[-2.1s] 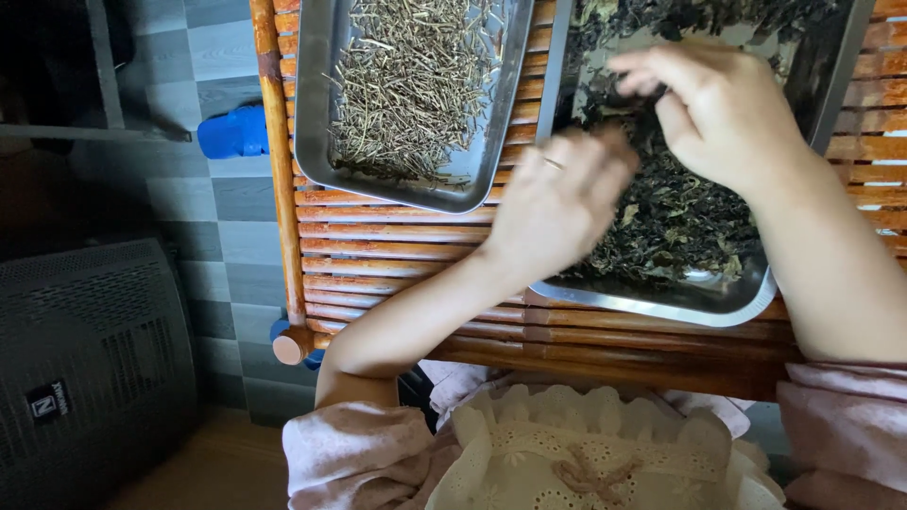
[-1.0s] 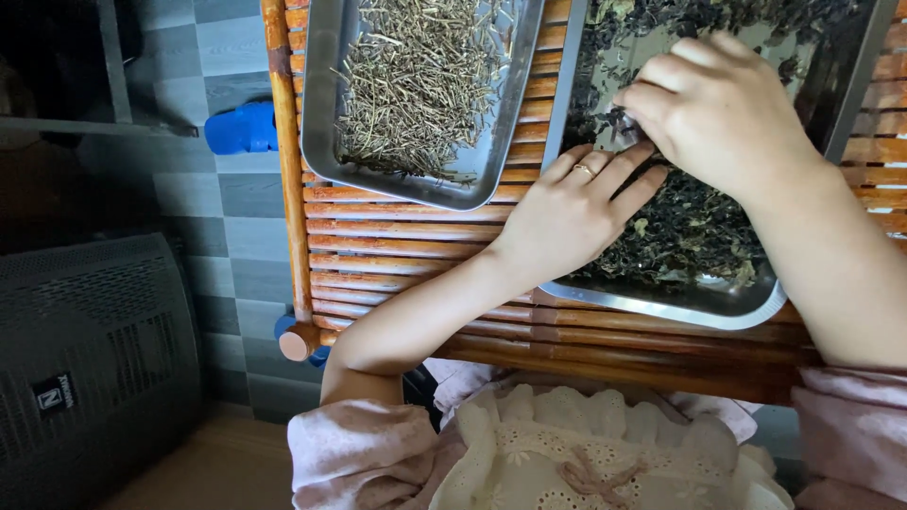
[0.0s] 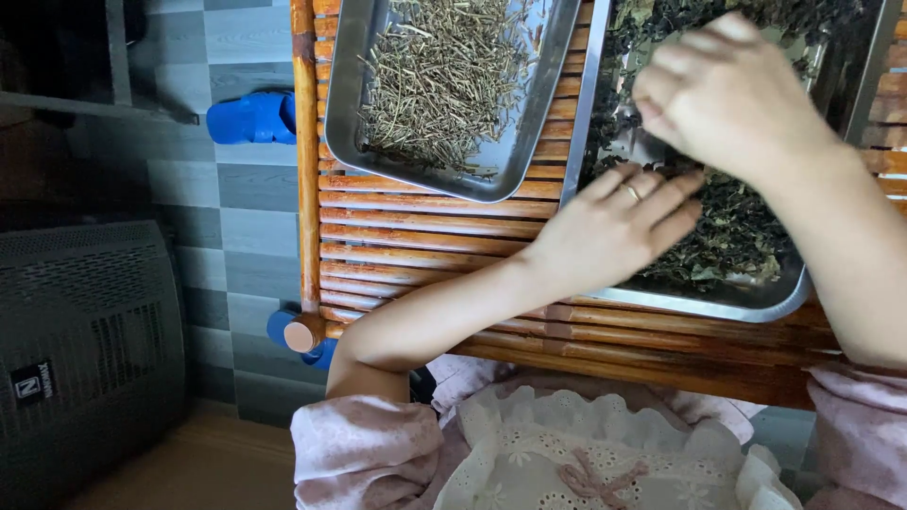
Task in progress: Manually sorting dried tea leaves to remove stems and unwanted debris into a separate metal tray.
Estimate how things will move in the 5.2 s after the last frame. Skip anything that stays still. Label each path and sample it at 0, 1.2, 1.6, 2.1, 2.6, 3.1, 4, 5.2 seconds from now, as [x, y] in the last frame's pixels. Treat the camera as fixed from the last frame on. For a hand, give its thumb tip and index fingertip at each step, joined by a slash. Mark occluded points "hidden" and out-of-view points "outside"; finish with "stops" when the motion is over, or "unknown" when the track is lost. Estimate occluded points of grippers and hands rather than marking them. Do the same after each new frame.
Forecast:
left hand: [667, 213]/[695, 207] [636, 190]/[656, 158] [639, 203]/[659, 171] [638, 202]/[657, 173] [635, 197]/[651, 171] [636, 198]/[647, 173] [652, 170]/[648, 163] [639, 171]/[640, 174]
right hand: [651, 102]/[655, 102] [747, 133]/[731, 116] [730, 76]/outside [734, 86]/[701, 30] [782, 89]/[756, 48] [758, 50]/[745, 36] [660, 161]/[662, 159] [656, 168]/[656, 164]

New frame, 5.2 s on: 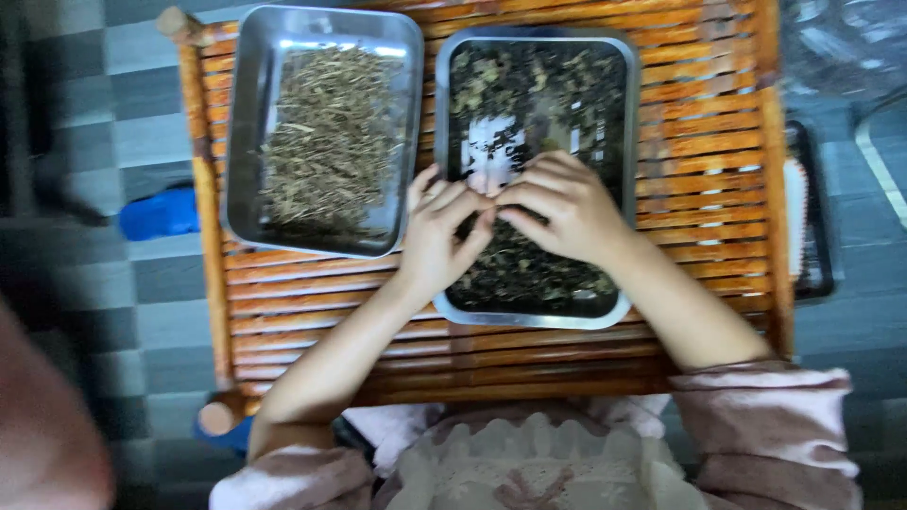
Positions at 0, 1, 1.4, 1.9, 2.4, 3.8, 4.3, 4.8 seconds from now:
left hand: [491, 211]/[492, 214] [486, 213]/[486, 221] [490, 215]/[490, 221] [492, 216]/[491, 220] [489, 216]/[487, 219] [499, 236]/[505, 207] [501, 244]/[513, 212] [474, 240]/[480, 209]
right hand: [502, 208]/[502, 205] [514, 196]/[516, 202] [508, 205]/[509, 208] [506, 207]/[510, 207] [510, 201]/[510, 207] [528, 166]/[490, 163] unknown

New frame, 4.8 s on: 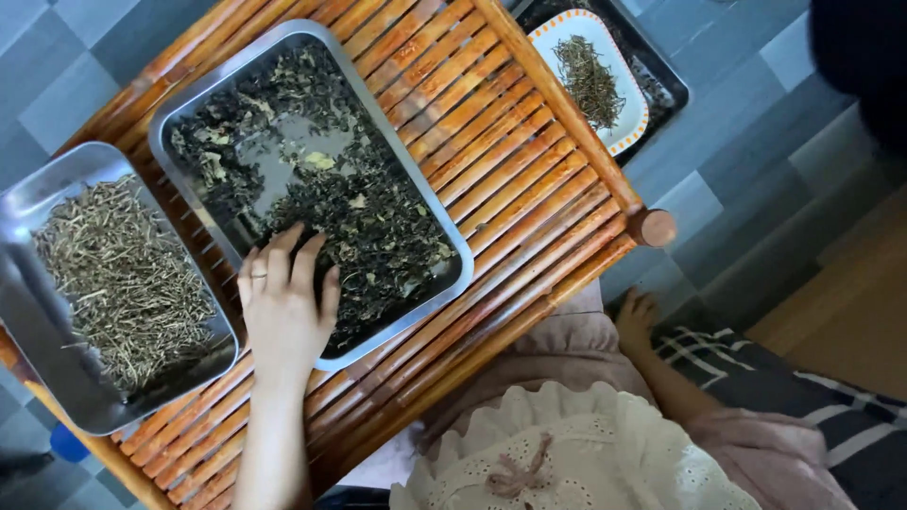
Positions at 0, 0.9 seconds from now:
left hand: [333, 272]/[322, 240] [370, 254]/[363, 227]
right hand: [598, 315]/[637, 285] outside/[890, 61]

